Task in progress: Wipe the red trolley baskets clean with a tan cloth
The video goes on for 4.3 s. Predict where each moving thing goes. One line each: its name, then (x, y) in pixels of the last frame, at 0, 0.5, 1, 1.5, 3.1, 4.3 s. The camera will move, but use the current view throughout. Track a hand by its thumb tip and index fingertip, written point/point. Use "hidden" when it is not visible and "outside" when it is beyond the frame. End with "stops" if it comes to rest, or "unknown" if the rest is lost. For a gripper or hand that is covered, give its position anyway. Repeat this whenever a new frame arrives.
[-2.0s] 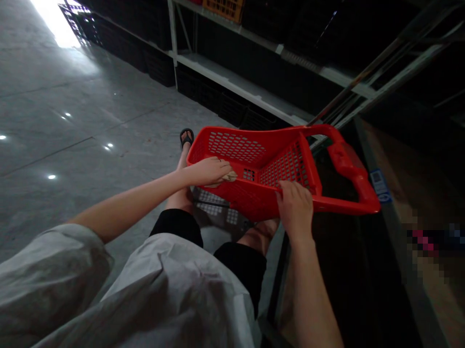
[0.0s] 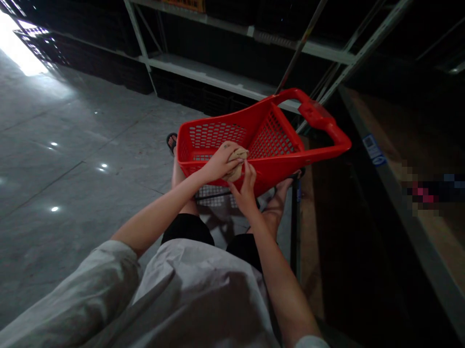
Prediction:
red plastic shopping trolley: (247, 148) (246, 147) (252, 145) (258, 150) (260, 147) (255, 141)
tan cloth: (236, 163) (278, 161) (241, 163) (250, 166) (244, 189) hidden
left hand: (241, 161)/(244, 153) (224, 159)/(220, 169) (231, 167)/(226, 176) (212, 164)/(205, 175) (228, 176)/(223, 186) (246, 182)/(235, 181)
right hand: (230, 180)/(244, 159) (281, 169)/(284, 158) (243, 174)/(238, 167) (248, 174)/(246, 165) (240, 191)/(244, 184) unknown

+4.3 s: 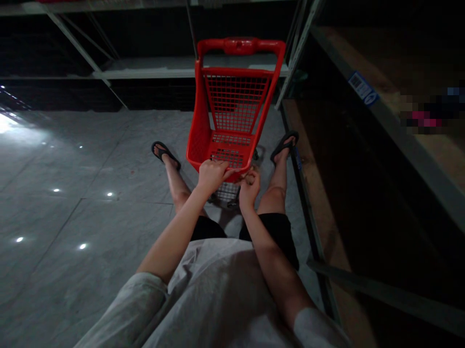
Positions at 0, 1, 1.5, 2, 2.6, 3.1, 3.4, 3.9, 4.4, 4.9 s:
red plastic shopping trolley: (231, 124) (223, 121) (226, 125) (222, 125) (209, 126) (199, 125) (194, 125) (198, 123) (202, 128) (203, 129)
tan cloth: hidden (238, 179) (256, 177) (263, 172) (277, 150) (246, 170) (253, 159) (240, 177) (249, 180) (245, 161)
left hand: (235, 169)/(225, 171) (221, 163)/(215, 167) (235, 169)/(235, 167) (240, 168)/(236, 171) (238, 172)/(233, 172) (230, 175)/(232, 172) (217, 162)/(212, 161) (232, 159)/(224, 160) (247, 157)/(246, 155) (197, 137)/(193, 138)

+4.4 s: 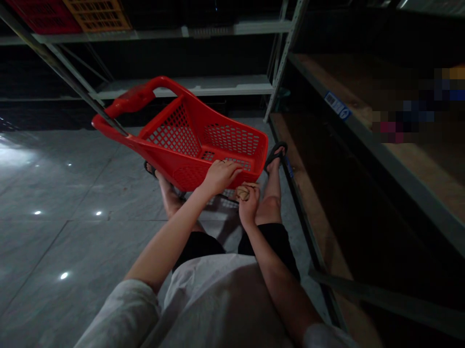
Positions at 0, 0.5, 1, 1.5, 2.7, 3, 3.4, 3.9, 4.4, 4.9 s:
red plastic shopping trolley: (196, 145) (197, 145) (204, 150) (207, 153) (206, 155) (206, 157) (207, 157) (207, 158) (205, 158) (208, 154)
tan cloth: (244, 191) (239, 173) (276, 167) (229, 165) (274, 170) (253, 179) (223, 192) (223, 190) (237, 178) (240, 169)
left hand: (241, 170)/(240, 168) (191, 153)/(188, 154) (211, 166)/(210, 161) (214, 172)/(218, 163) (215, 178)/(219, 167) (209, 179)/(218, 167) (188, 174)/(189, 174) (191, 174)/(189, 173) (191, 173)/(190, 173) (198, 170)/(200, 168)
right hand: (243, 193)/(243, 186) (238, 176)/(241, 165) (273, 169)/(279, 160) (224, 177)/(224, 166) (267, 177)/(267, 172) unknown

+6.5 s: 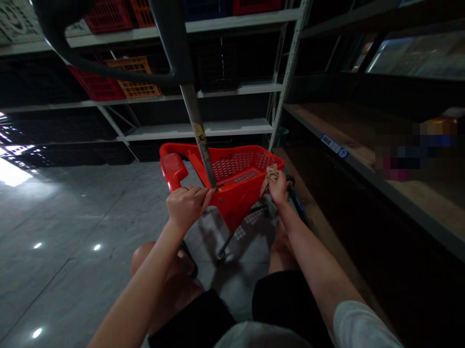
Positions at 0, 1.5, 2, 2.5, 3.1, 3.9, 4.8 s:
red plastic shopping trolley: (227, 179) (222, 177) (223, 183) (220, 183) (220, 181) (224, 187) (222, 189)
tan cloth: (270, 177) (220, 200) (188, 146) (205, 169) (224, 194) (230, 222) (245, 194)
left hand: (210, 189)/(205, 192) (204, 186)/(199, 197) (202, 190)/(200, 197) (208, 204)/(211, 198) (213, 210)/(214, 205) (215, 210)/(217, 201) (216, 211)/(216, 206)
right hand: (270, 178)/(270, 173) (217, 194)/(211, 181) (187, 132)/(181, 99) unknown

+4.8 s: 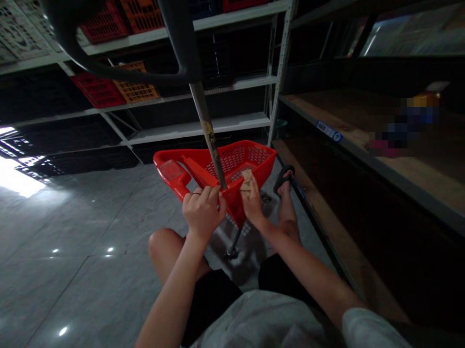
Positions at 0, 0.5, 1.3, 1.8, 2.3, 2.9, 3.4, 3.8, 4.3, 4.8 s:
red plastic shopping trolley: (224, 174) (227, 176) (226, 173) (220, 174) (216, 172) (224, 179) (224, 180) (222, 184) (220, 185) (227, 180)
tan cloth: (246, 181) (242, 208) (246, 184) (225, 172) (223, 128) (279, 186) (259, 184) (297, 155) (262, 172) (222, 201)
left hand: (219, 193)/(219, 190) (213, 195)/(214, 192) (220, 195)/(221, 192) (202, 192)/(212, 189) (210, 184)/(216, 183) (200, 171)/(203, 174) (215, 179)/(213, 175) (223, 179)/(218, 181) (217, 190)/(215, 181) (203, 194)/(205, 205)
right hand: (244, 188)/(245, 174) (236, 214)/(241, 202) (242, 192)/(243, 176) (216, 173)/(227, 146) (212, 130)/(234, 94) (272, 186)/(270, 170) (260, 189)/(252, 173) (295, 157)/(288, 151) (259, 175)/(256, 167) (225, 206)/(218, 188)

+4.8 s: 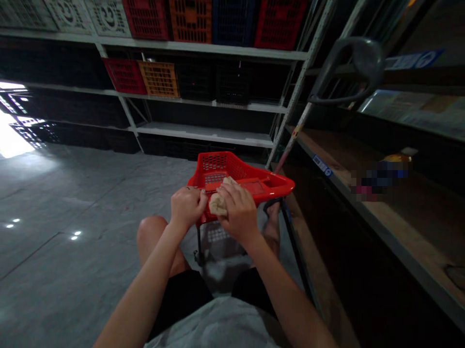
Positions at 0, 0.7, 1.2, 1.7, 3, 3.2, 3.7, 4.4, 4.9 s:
red plastic shopping trolley: (227, 184) (235, 180) (230, 182) (230, 182) (221, 183) (220, 183) (220, 185) (219, 189) (213, 188)
tan cloth: (219, 201) (235, 199) (239, 198) (259, 199) (224, 200) (204, 186) (213, 188) (236, 217) (233, 204)
left hand: (203, 190)/(202, 202) (218, 192)/(217, 202) (247, 208)/(240, 175) (254, 204)/(258, 189) (224, 201)/(226, 192) (206, 185)/(207, 183) (213, 186)/(214, 183) (233, 222)/(235, 209) (233, 210)/(223, 194)
right hand: (221, 206)/(218, 189) (234, 201)/(229, 188) (251, 203)/(244, 175) (269, 190)/(253, 172) (245, 181)/(240, 186) (233, 190)/(231, 196) (249, 183)/(247, 194) (247, 184)/(245, 194) (241, 186)/(241, 195)

